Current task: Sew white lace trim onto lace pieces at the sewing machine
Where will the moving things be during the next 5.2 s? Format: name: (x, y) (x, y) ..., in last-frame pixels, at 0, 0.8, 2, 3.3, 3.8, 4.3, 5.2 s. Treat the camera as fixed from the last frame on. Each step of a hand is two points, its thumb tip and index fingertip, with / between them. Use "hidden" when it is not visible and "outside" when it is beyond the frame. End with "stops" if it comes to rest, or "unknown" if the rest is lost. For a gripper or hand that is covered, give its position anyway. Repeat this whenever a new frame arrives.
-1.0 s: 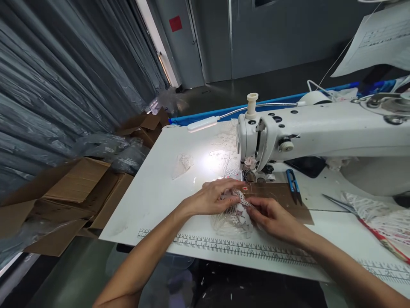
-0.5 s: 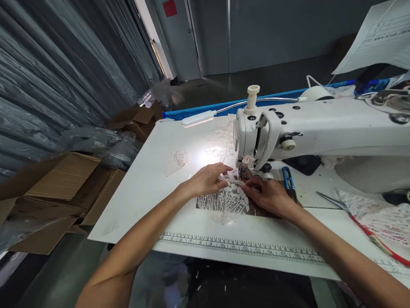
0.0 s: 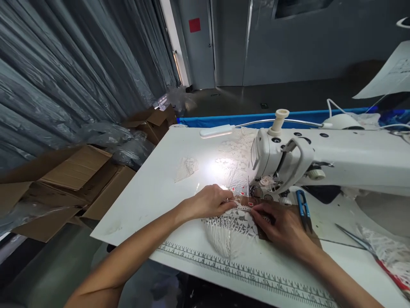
large white lace piece with trim: (229, 229) (215, 224) (219, 219) hidden (173, 204) (168, 208) (165, 198)
large white lace piece with trim: (391, 253) (391, 253) (391, 253) (391, 253) (398, 260) (327, 261) (235, 221)
left hand: (239, 204)/(230, 209) (227, 200)/(218, 202) (224, 195)/(224, 188) unknown
right hand: (254, 213)/(250, 212) (249, 220)/(245, 218) (253, 214)/(248, 209) (259, 218)/(252, 208) outside (312, 265)/(314, 265) (248, 208)/(256, 211)

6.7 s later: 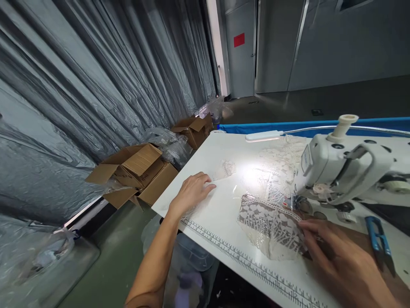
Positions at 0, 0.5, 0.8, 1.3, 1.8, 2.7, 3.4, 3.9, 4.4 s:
large white lace piece with trim: (191, 205) (199, 196) stops
large white lace piece with trim: (270, 226) (274, 224) (269, 226) (270, 227) (271, 224) (285, 238) (277, 232) (265, 224) (264, 212)
small white lace piece: (226, 169) (226, 169) (221, 170) (217, 161) (215, 180) (219, 171) stops
left hand: (214, 185)/(210, 187) (262, 204)/(261, 200) (235, 175)/(232, 174) (217, 151)/(209, 161) (228, 182)/(229, 179) (288, 225)/(290, 220) (292, 222)/(292, 223) (281, 207)/(277, 207) (293, 196)/(296, 192)
right hand: (304, 240)/(299, 227) (317, 231)/(309, 223) (303, 237)/(296, 229) (299, 241)/(294, 232) (313, 233)/(304, 223) (326, 231)/(312, 222) (299, 231)/(293, 229) (285, 229)/(288, 224) (290, 230)/(278, 219)

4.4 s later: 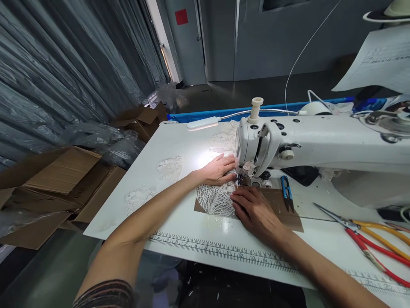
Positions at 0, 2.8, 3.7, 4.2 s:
large white lace piece with trim: (217, 197) (224, 190) (228, 194) (222, 193)
left hand: (237, 176)/(239, 172) (227, 194)/(228, 194) (231, 202)/(235, 203) (230, 204)/(232, 208)

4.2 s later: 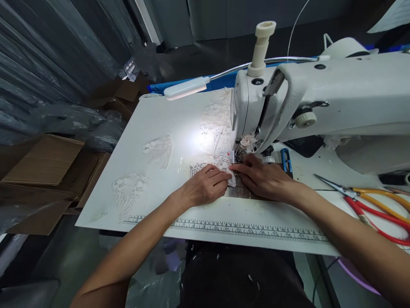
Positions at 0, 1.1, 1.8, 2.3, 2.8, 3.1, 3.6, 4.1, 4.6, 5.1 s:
large white lace piece with trim: (217, 174) (221, 175) (222, 175) (224, 176) (226, 176) (226, 175) (227, 173) (227, 173) (228, 173) (227, 170)
left hand: (225, 184)/(228, 188) (229, 187)/(230, 182) (225, 184)/(226, 175) (229, 183)/(229, 169) (231, 176)/(232, 165) (229, 173)/(233, 163) (229, 171)/(234, 162) (230, 171)/(235, 163) (230, 171)/(235, 162) (230, 171)/(235, 167)
right hand: (241, 177)/(230, 167) (247, 188)/(231, 183) (248, 188)/(232, 184) (246, 187)/(231, 183) (246, 186)/(232, 181) (247, 184)/(233, 178) (246, 183)/(233, 177) stops

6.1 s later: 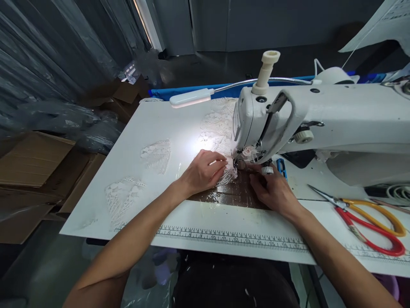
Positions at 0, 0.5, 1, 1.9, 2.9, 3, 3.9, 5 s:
large white lace piece with trim: (225, 170) (223, 162) (225, 163) (222, 164) (219, 158) (219, 158) (222, 170) (223, 164)
blue thread snips: (282, 169) (282, 169) (282, 169) (287, 171) (240, 164) (238, 164) (269, 171) (286, 166)
left hand: (226, 171)/(228, 169) (229, 168)/(232, 169) (231, 178)/(234, 177) (228, 175)/(232, 180) (228, 168)/(229, 157) (228, 168)/(229, 157) (223, 167)/(221, 164) (233, 176)/(234, 176)
right hand: (252, 178)/(247, 172) (244, 186)/(237, 177) (243, 189)/(234, 179) (284, 182)/(274, 179) (237, 169)/(242, 171) (236, 168)/(241, 171) (263, 179)/(265, 176) (244, 188)/(233, 178)

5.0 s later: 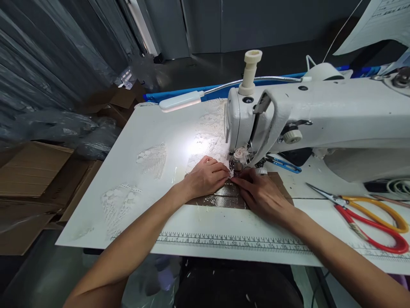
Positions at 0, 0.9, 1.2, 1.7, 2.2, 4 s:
large white lace piece with trim: (219, 166) (219, 163) (220, 163) (218, 163) (218, 162) (212, 160)
right hand: (241, 189)/(230, 179) (248, 173)/(239, 170) (241, 183)/(233, 173) (240, 183)/(231, 175) (248, 181)/(235, 172) (249, 167)/(246, 166)

